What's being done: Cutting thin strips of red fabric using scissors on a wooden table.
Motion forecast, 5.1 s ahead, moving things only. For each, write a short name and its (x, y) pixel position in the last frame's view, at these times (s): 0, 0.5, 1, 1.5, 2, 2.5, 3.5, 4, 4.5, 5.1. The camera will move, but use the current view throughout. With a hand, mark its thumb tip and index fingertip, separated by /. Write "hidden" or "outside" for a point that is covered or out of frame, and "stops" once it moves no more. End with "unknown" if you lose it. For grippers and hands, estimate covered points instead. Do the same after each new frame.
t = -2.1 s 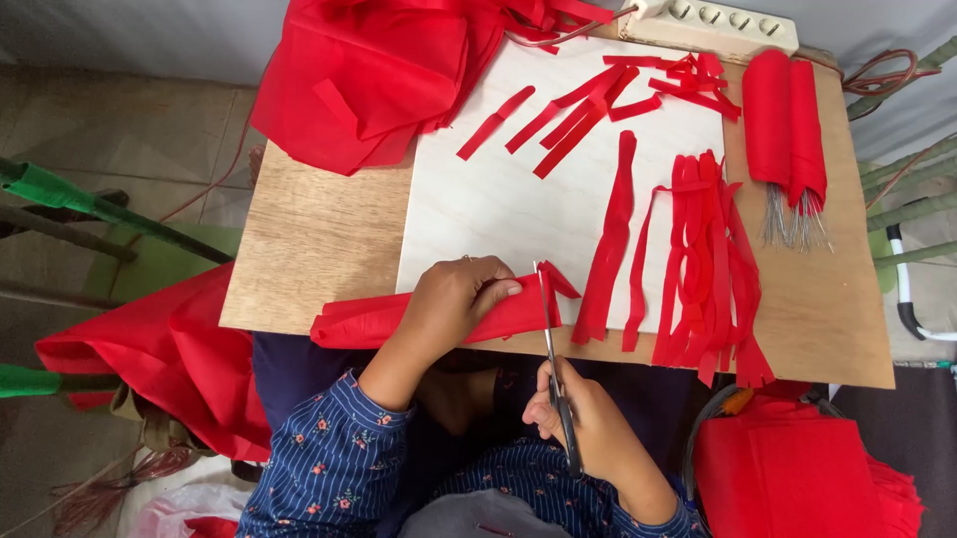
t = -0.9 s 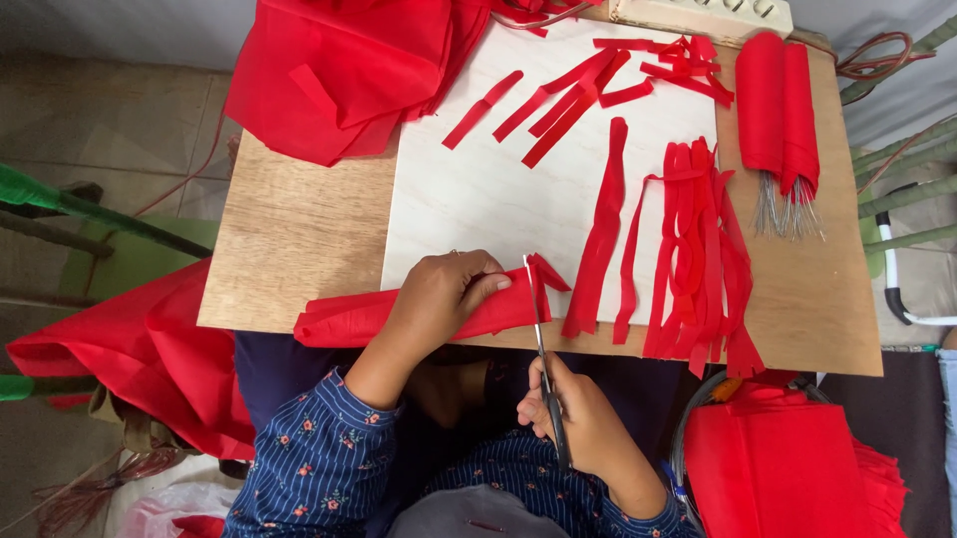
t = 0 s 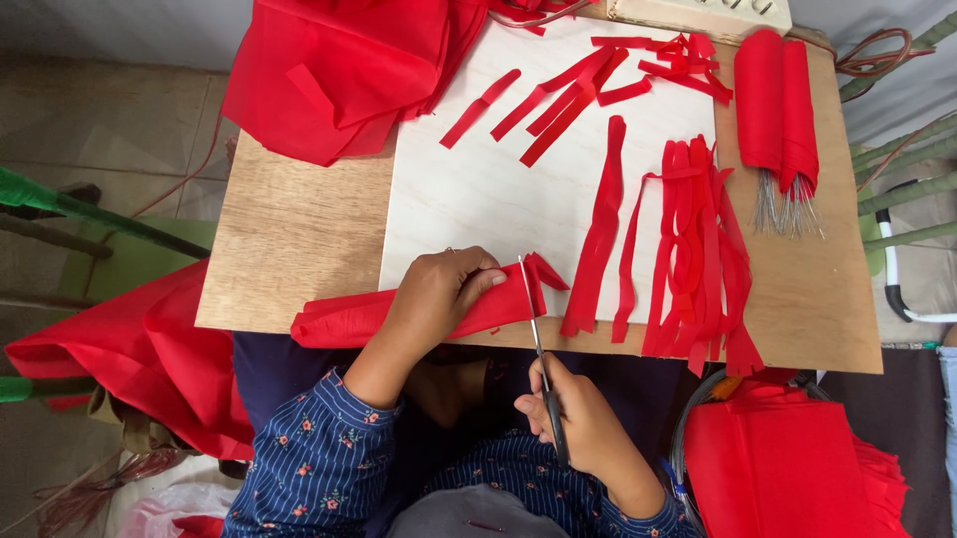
black-handled scissors: (543, 368) (543, 366) (541, 361) (539, 356) (535, 343) (532, 342) (585, 369) (639, 368) (644, 362) (632, 363)
long folded red fabric: (407, 314) (404, 313) (408, 316) (406, 314) (402, 314) (395, 314) (371, 319) stops
left hand: (503, 275)/(493, 280) (501, 273)/(491, 279) (504, 278)/(492, 288) (501, 272)/(490, 285) (498, 277)/(489, 287) (490, 274)/(488, 278) (477, 282)/(471, 289) stops
right hand: (515, 400)/(533, 399) (517, 398)/(534, 401) (513, 385)/(534, 391) (511, 379)/(530, 386) (509, 366)/(528, 376) (507, 360)/(519, 365) (580, 400)/(572, 413) (654, 381)/(613, 392) (665, 369)/(621, 388) (652, 372)/(610, 391)

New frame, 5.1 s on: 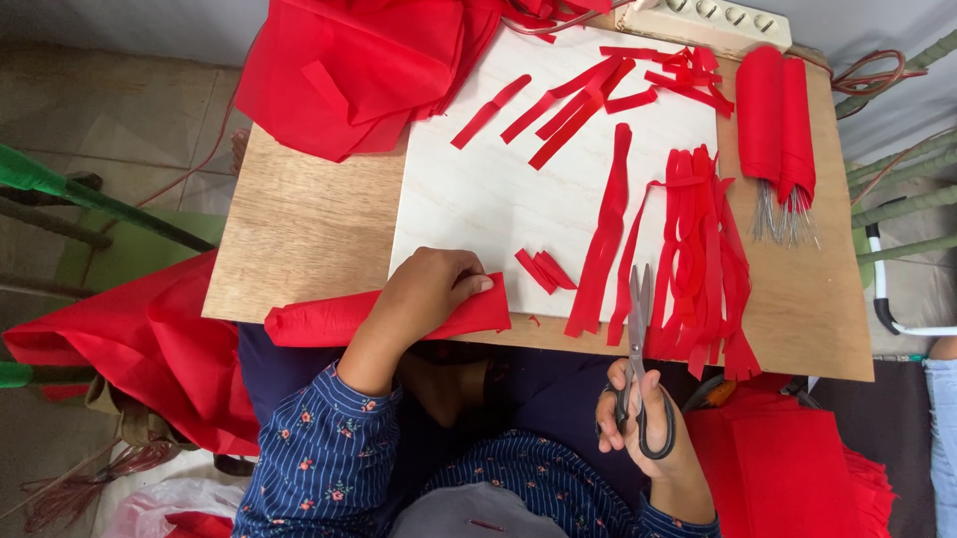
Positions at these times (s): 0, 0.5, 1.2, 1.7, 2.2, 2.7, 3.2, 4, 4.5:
black-handled scissors: (636, 363) (644, 360) (610, 368) (553, 374) (562, 352) (586, 274) (618, 262) (692, 300) (663, 326)
long folded red fabric: (381, 314) (382, 313) (379, 314) (376, 315) (374, 307) (397, 316) (316, 259) (325, 262) (325, 262)
narrow red fabric strip: (546, 271) (546, 271) (546, 271) (546, 271) (564, 258) (567, 254) (567, 254) (560, 283) (567, 326)
left hand: (488, 280)/(477, 291) (487, 281)/(477, 292) (486, 281)/(479, 289) (482, 280)/(475, 286) (484, 264)/(476, 271) (500, 295)/(495, 284) (389, 234)/(383, 192) (551, 272)/(550, 270) (555, 320)/(561, 338)
right hand: (656, 372)/(613, 391) (665, 368)/(620, 386) (626, 385)/(591, 401) (555, 392)/(550, 412) (555, 375)/(546, 386) (524, 300)/(560, 298) (570, 292)/(610, 280) (616, 308)/(663, 313) (567, 337)/(621, 330)

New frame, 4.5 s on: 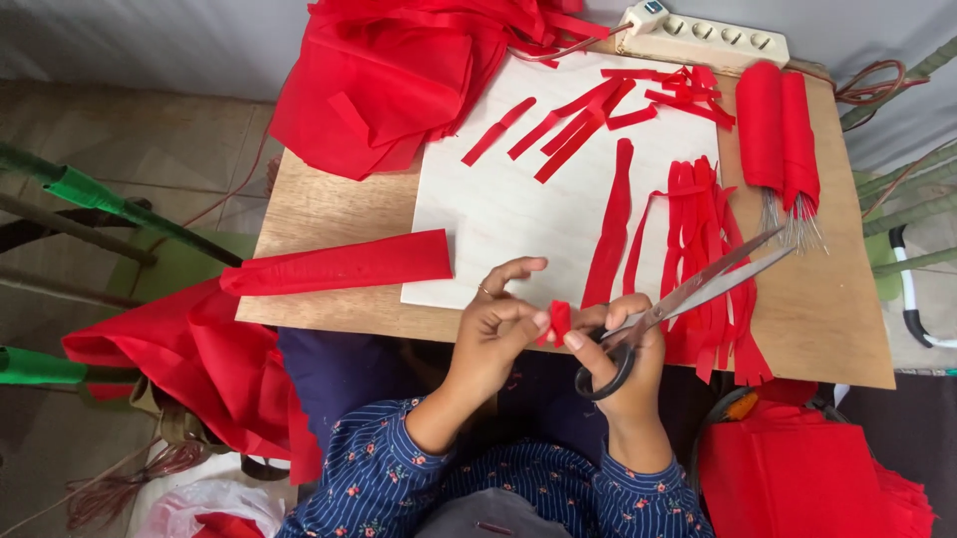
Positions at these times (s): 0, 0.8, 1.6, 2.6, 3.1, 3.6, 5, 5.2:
black-handled scissors: (650, 318) (656, 309) (604, 316) (660, 297) (630, 300) (639, 303) (841, 303) (860, 310)
narrow red fabric strip: (559, 320) (548, 332) (527, 325) (559, 335) (550, 373) (569, 338) (634, 337) (645, 324)
left hand: (549, 314)/(555, 332) (547, 327)/(565, 306) (519, 304)/(513, 305) (566, 344)/(565, 339) (577, 358)/(573, 357) (561, 355)/(545, 330) (539, 408)/(550, 428) (510, 419)/(529, 423)
right hand: (561, 330)/(612, 324) (553, 351)/(613, 325) (542, 355)/(579, 335) (583, 321)/(628, 319) (580, 330)/(601, 324) (562, 349)/(608, 325) (723, 268)/(811, 283) (718, 284)/(815, 293)

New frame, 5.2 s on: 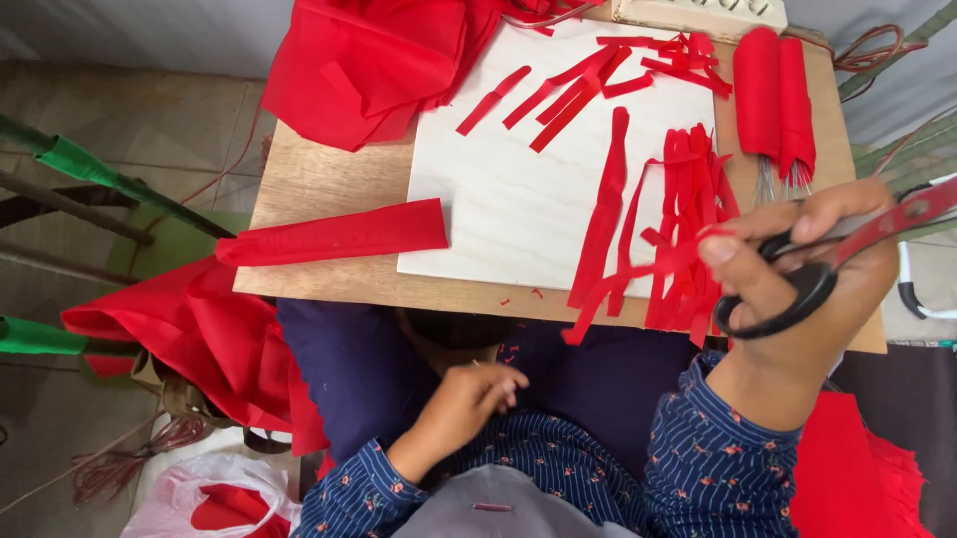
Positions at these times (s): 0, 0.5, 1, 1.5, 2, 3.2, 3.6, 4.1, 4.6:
black-handled scissors: (845, 247) (739, 245) (816, 208) (718, 264) (666, 249) (547, 350) (551, 338) (556, 336) (559, 338)
narrow red fabric strip: (636, 273) (559, 328) (595, 292) (570, 321) (558, 290) (531, 289) (537, 292) stops
left hand: (507, 383)/(525, 387) (556, 330)/(578, 314) (536, 356)/(533, 345) (497, 334)/(502, 299) (547, 295)/(562, 309) (523, 296)/(532, 302) (533, 299)/(541, 310) stops
right hand: (707, 229)/(802, 233) (590, 278)/(657, 280) (672, 209)/(755, 207) (589, 309)/(654, 290) (564, 282)/(619, 276) (523, 396)/(525, 378) (527, 385)/(523, 375) (527, 378)/(530, 374) (534, 380)/(540, 379)

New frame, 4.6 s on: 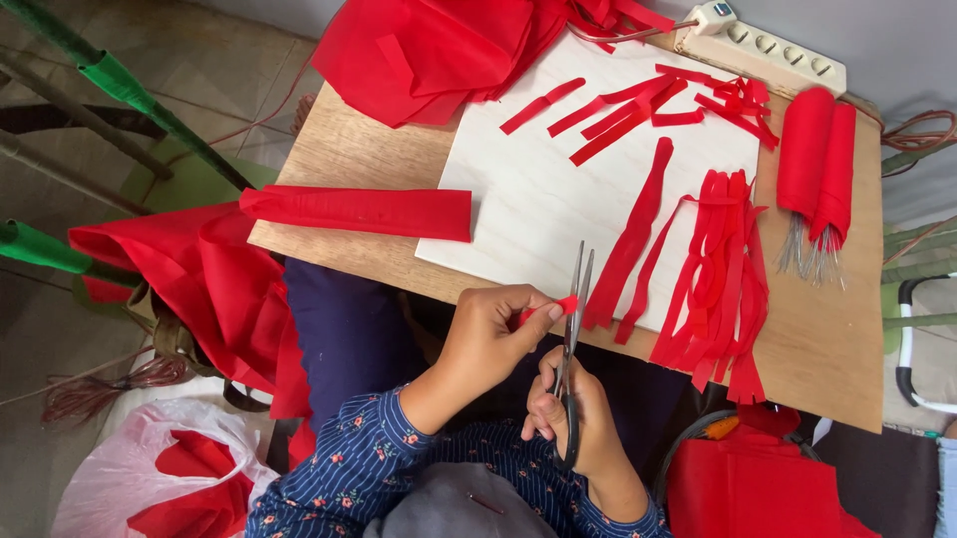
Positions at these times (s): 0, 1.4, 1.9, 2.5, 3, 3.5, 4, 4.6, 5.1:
black-handled scissors: (570, 356) (562, 386) (559, 395) (583, 420) (617, 436) (627, 440) (593, 413) stops
narrow red fabric strip: (564, 306) (539, 329) (530, 336) (530, 334) (590, 305) (599, 245) (586, 248) (580, 257) (596, 247)
thin wavy red fabric strip: (646, 269) (646, 269) (646, 269) (646, 269) (646, 269) (646, 269) (644, 261) (661, 307) (578, 279)
left hand: (560, 309)/(559, 326) (540, 331)/(523, 344) (528, 334)/(518, 348) (525, 329)/(523, 346) (613, 253)/(619, 274) (627, 167)/(641, 175) (609, 177)/(631, 182) (617, 195)/(638, 198) (614, 209)/(638, 211)
right hand: (538, 393)/(542, 392) (543, 433)/(550, 427) (537, 439)/(552, 436) (568, 465)/(599, 443) (637, 470)/(636, 440) (645, 451)/(640, 441) (702, 214)/(704, 192) (668, 329)/(656, 311) (600, 237)/(603, 219)

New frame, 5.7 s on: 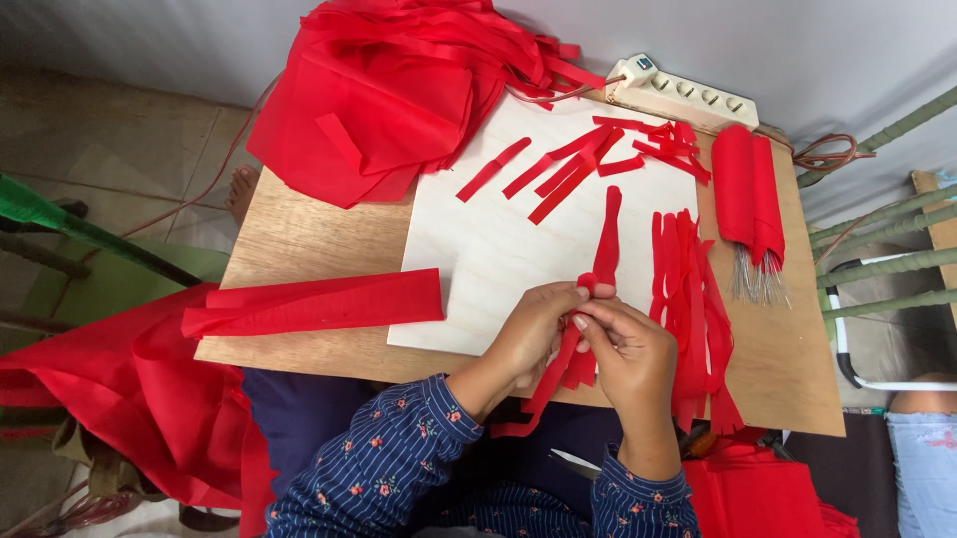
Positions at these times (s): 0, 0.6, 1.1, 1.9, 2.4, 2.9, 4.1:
narrow red fabric strip: (574, 329) (560, 326) (537, 328) (510, 326) (527, 354) hidden hidden
thin wavy red fabric strip: (553, 374) (558, 349) (540, 350) (516, 366) (546, 371) hidden hidden
wide red fabric strip: (606, 265) (606, 265) (606, 265) (603, 291) (599, 430) (573, 352) (565, 343)
left hand: (590, 286)/(607, 295) (552, 263)/(579, 273) (528, 237)/(551, 257) (516, 234)/(534, 244) (559, 263)/(578, 277) (568, 285)/(595, 300) (557, 279)/(583, 275)
right hand: (581, 316)/(578, 303) (556, 349)/(571, 341) (537, 374)/(521, 393) (607, 217)/(612, 212) (626, 426)/(660, 418) (589, 324)/(610, 298) (578, 357)/(588, 337)

